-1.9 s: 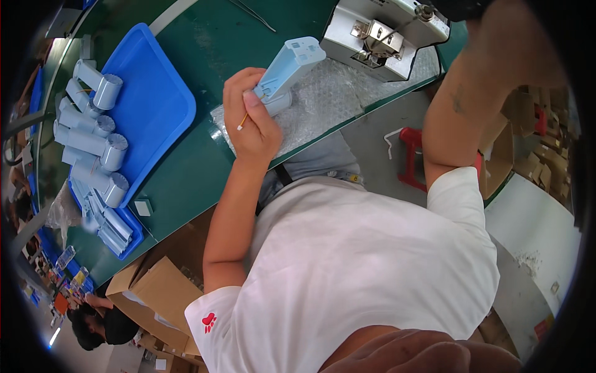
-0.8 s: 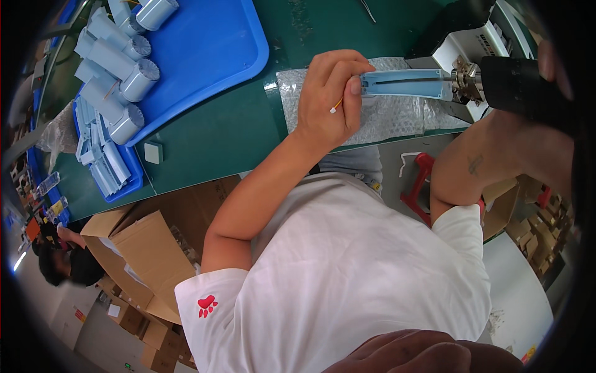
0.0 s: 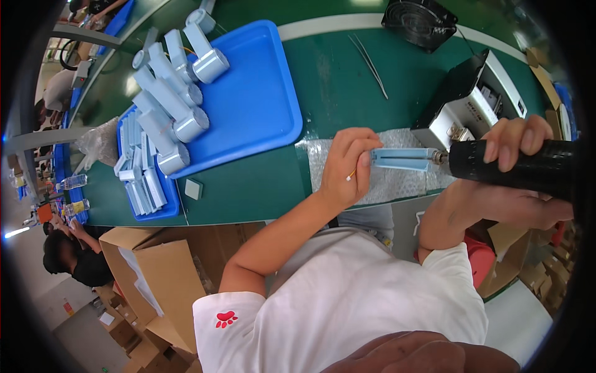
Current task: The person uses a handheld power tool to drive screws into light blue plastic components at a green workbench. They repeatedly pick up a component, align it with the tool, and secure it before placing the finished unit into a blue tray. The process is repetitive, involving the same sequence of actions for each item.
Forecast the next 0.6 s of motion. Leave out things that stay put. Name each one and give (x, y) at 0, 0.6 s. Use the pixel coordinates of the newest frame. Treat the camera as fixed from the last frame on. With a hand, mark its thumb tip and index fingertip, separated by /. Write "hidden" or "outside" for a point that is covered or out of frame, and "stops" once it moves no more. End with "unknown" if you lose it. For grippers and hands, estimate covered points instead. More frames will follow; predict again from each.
black electric screwdriver: (512, 165) (564, 193)
light blue plastic component: (398, 159) (320, 21)
left hand: (363, 150)/(377, 145) (290, 23)/(300, 24)

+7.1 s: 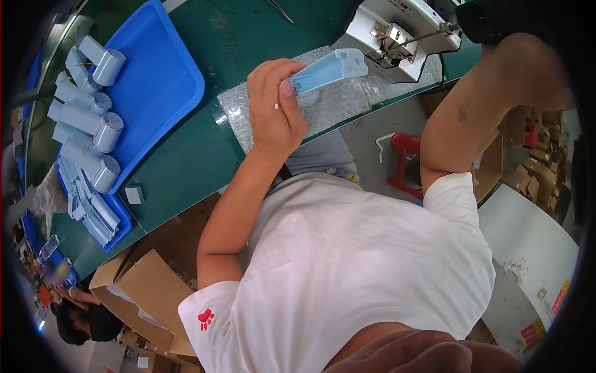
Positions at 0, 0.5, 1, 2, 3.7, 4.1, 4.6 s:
black electric screwdriver: hidden hidden (445, 36) (551, 90) hidden hidden (447, 18)
light blue plastic component: (321, 75) (335, 77) (335, 76) (262, 0) hidden hidden hidden
light blue plastic component: hidden hidden hidden (61, 46) (200, 39) (306, 56) (337, 73)
left hand: (289, 80)/(299, 70) (294, 78)/(305, 71) (294, 79)/(305, 71) (224, 13)/(233, 8) (159, 39)/(185, 20) (270, 66)/(279, 67) (295, 79)/(308, 73)

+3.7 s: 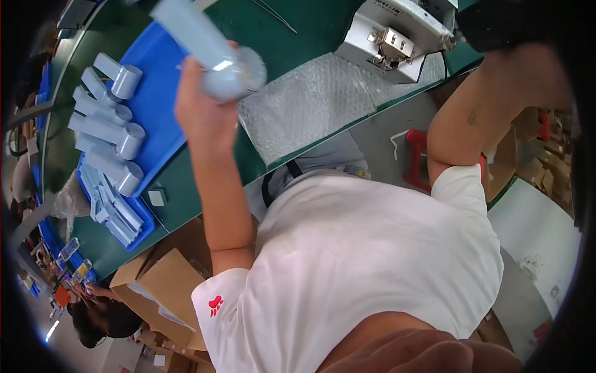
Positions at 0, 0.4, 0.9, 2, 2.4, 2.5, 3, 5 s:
black electric screwdriver: hidden hidden (429, 20) (532, 52) (478, 15) (486, 21) (442, 27) (488, 62)
light blue plastic component: (212, 51) (310, 63) (340, 78) (318, 58) (321, 69) (324, 70) (335, 77) (338, 78)
left hand: (175, 53)/(197, 34) (278, 74)/(287, 74) (302, 85)/(314, 79) (285, 77)/(298, 69) (289, 80)/(303, 73) (289, 80)/(305, 75) (297, 80)/(311, 78) (298, 84)/(310, 76)

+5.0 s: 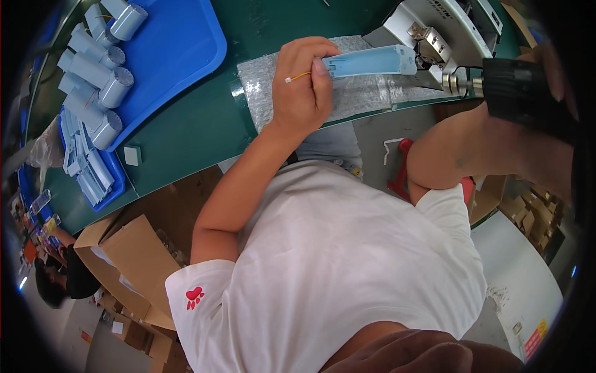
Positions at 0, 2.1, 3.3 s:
black electric screwdriver: (526, 95) (557, 95) (525, 44)
light blue plastic component: (365, 63) outside hidden
light blue plastic component: (125, 17) (125, 17) outside
left hand: (320, 58)/(333, 54) outside outside

